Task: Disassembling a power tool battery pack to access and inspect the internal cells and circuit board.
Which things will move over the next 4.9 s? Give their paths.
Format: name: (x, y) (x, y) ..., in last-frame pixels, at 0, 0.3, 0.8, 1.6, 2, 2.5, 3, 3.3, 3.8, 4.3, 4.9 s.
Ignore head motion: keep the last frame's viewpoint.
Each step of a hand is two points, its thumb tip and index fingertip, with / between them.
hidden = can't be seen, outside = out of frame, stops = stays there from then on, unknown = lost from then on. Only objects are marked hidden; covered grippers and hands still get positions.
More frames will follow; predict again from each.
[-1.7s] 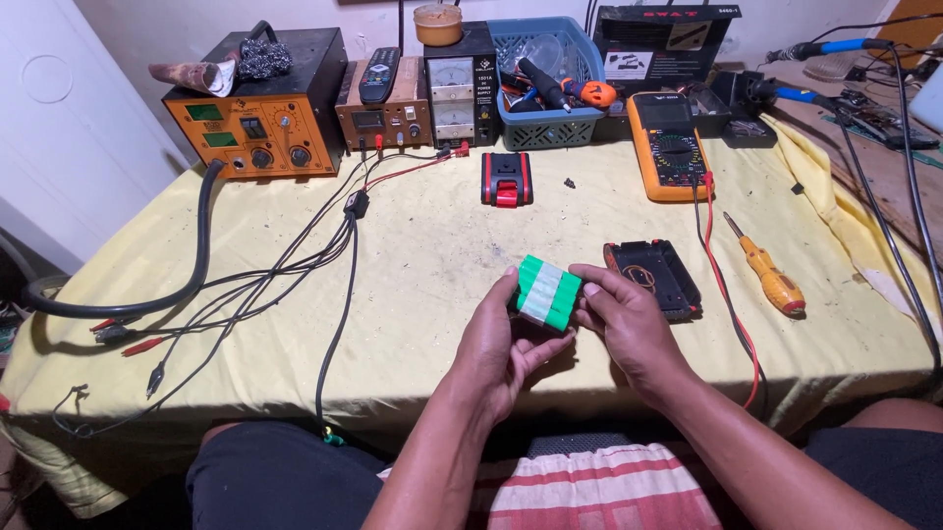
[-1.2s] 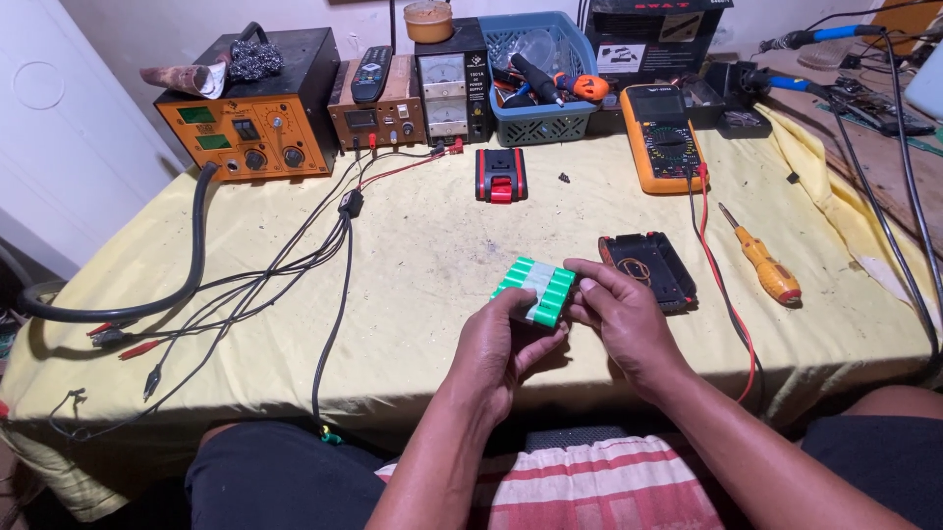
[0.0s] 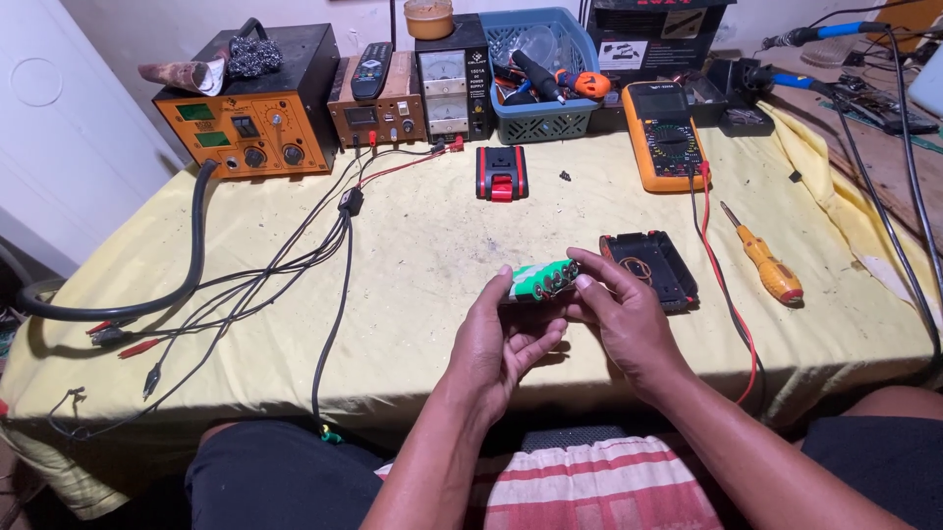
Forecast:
green battery cell pack with circuit board: (541, 281) (540, 280) (538, 281) (539, 276) (528, 273) (519, 273) (512, 275) (514, 272) (529, 270) stops
left hand: (509, 267)/(535, 299) (505, 268)/(537, 300) (505, 265)/(538, 298) (506, 263)/(541, 294) (481, 258)/(533, 289) (463, 269)/(498, 286) (465, 289)/(484, 283) (493, 317)/(500, 268) (530, 314)/(520, 271) (529, 290)/(519, 267) (524, 287)/(518, 266)
right hand: (580, 285)/(570, 254) (580, 285)/(569, 251) (571, 280)/(568, 252) (577, 260)/(564, 245) (566, 261)/(556, 235) (548, 256)/(538, 233) (548, 253)/(535, 232) (550, 257)/(540, 233) (564, 247)/(547, 232) (542, 274)/(528, 253) (540, 272)/(522, 250)

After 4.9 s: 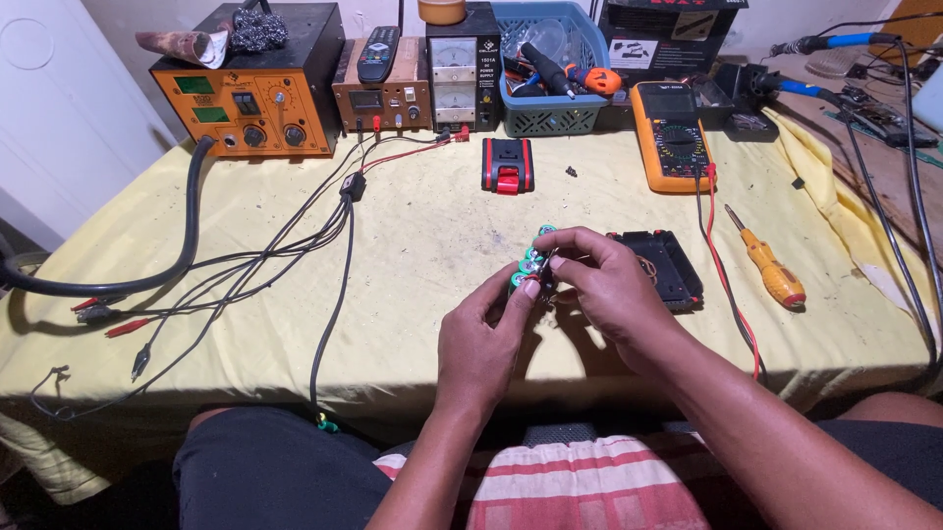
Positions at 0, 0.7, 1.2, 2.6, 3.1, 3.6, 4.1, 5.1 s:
left hand: (534, 281)/(526, 260) (535, 280)/(528, 259) (535, 282)/(524, 261) (492, 269)/(495, 232) (523, 265)/(496, 254) (535, 265)/(500, 240) (545, 275)/(491, 245) (541, 266)/(492, 244)
right hand: (548, 266)/(530, 243) (549, 264)/(529, 236) (578, 271)/(564, 254) (562, 284)/(566, 261) (553, 287)/(548, 262) (531, 302)/(536, 278) (534, 321)/(531, 290) (536, 315)/(530, 278)

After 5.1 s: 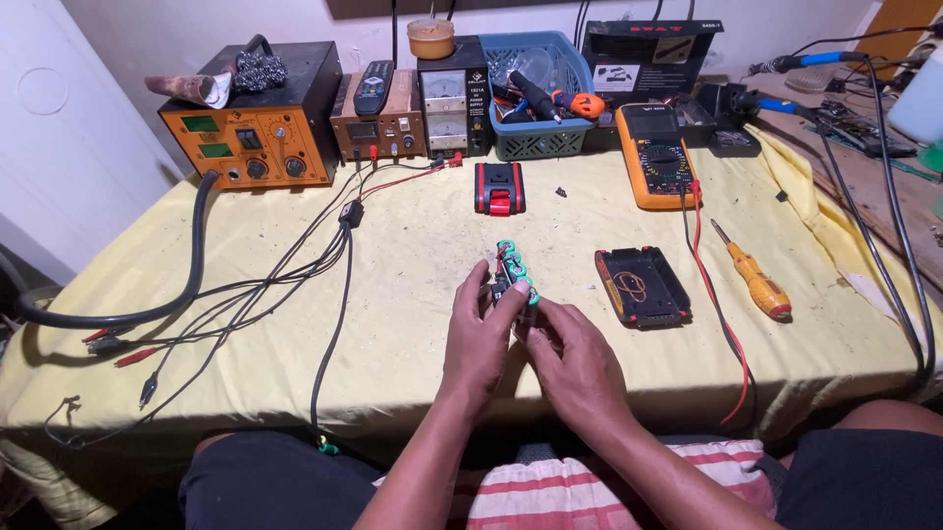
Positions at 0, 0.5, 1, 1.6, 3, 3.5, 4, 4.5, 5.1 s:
black battery case tray: (642, 287) (642, 287) (642, 287) (642, 287) (630, 276) (582, 235) stops
left hand: (533, 284)/(488, 264) (521, 282)/(505, 264) (523, 285)/(507, 264) (502, 284)/(507, 267) (498, 283)/(508, 269) stops
right hand: (531, 331)/(525, 295) (531, 332)/(521, 304) (533, 334)/(520, 311) (531, 336)/(524, 309) (605, 301)/(664, 245) (562, 255)/(609, 208) (572, 213)/(600, 207) (586, 188)/(581, 185) (578, 197)/(565, 198)

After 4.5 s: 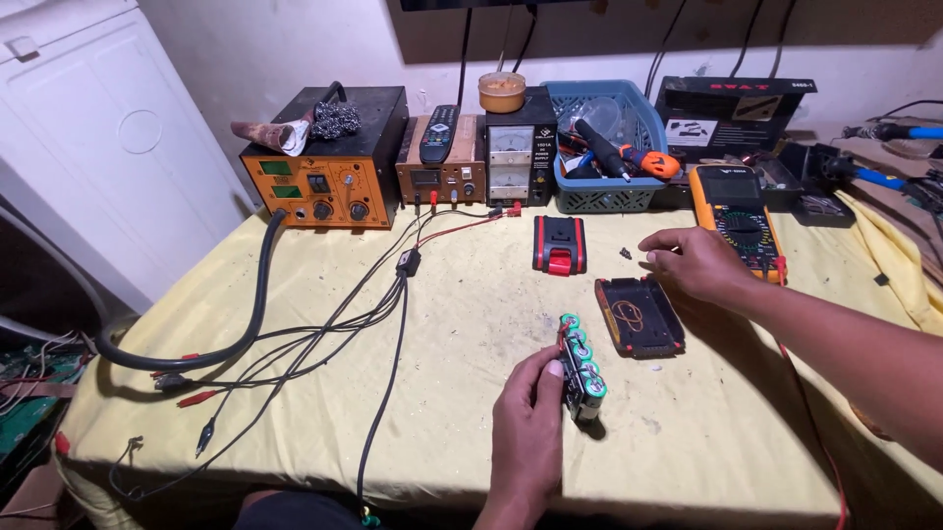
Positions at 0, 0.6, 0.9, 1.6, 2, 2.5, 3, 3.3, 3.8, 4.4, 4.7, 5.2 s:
black battery case tray: (639, 317) (639, 317) (639, 317) (639, 317) (639, 317) (640, 311) (594, 264) (579, 245) stops
red and black battery case cover: (558, 244) (558, 244) (558, 244) (536, 247) (520, 246) stops
right hand: (649, 255)/(643, 249) (638, 259)/(623, 257) (637, 258)/(626, 253) (538, 257)/(544, 223) (537, 242)/(548, 220) (612, 331)/(677, 277) (572, 281)/(614, 266) (552, 256)/(600, 243) (584, 275)/(620, 243) (645, 393)/(644, 364) stops

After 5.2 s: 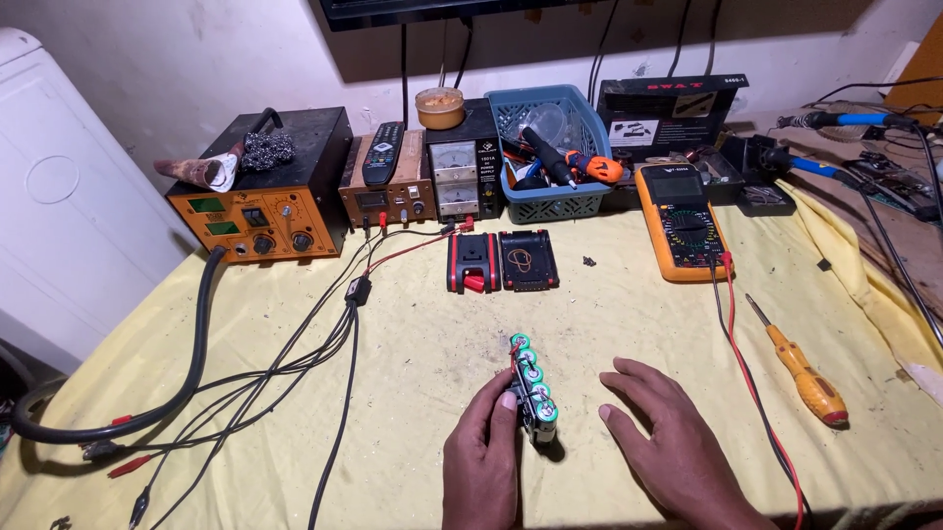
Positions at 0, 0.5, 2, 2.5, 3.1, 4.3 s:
left hand: (507, 396)/(520, 372) (514, 398)/(521, 375) (510, 403)/(521, 380) (509, 401)/(523, 379) (509, 396)/(520, 375) (515, 407)/(528, 391)
right hand: (608, 409)/(602, 380) (609, 406)/(600, 381) (616, 410)/(604, 389) (615, 407)/(603, 389) (610, 342)/(600, 337) (522, 171)/(527, 168)

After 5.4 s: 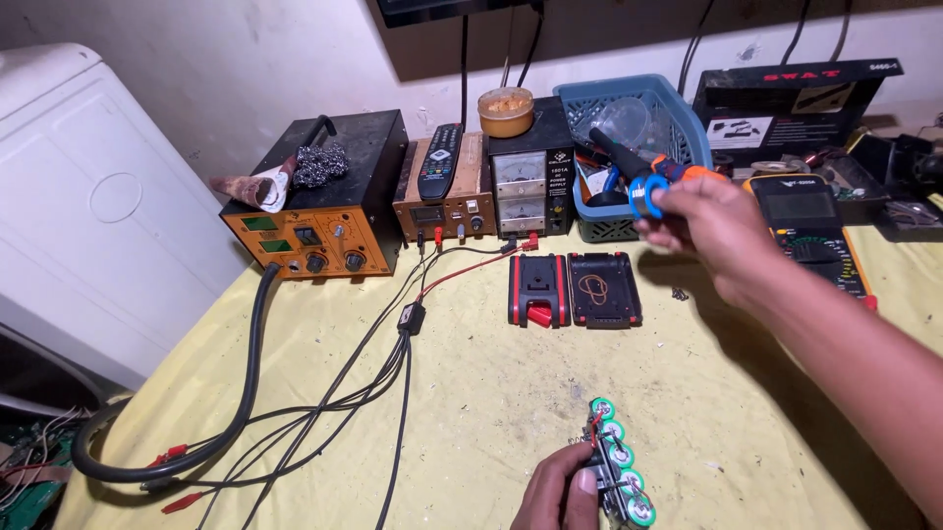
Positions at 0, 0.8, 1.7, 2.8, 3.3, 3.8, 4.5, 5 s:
green battery cell pack with circuit board: (617, 465) (633, 516) stops
blue solder wire spool: (648, 196) outside outside outside outside outside outside (522, 502)
left hand: (584, 474)/(597, 449) (570, 473)/(577, 447) outside outside outside outside outside (549, 474)/(556, 493)
right hand: (657, 201)/(660, 203) (745, 520)/outside outside outside outside outside outside outside

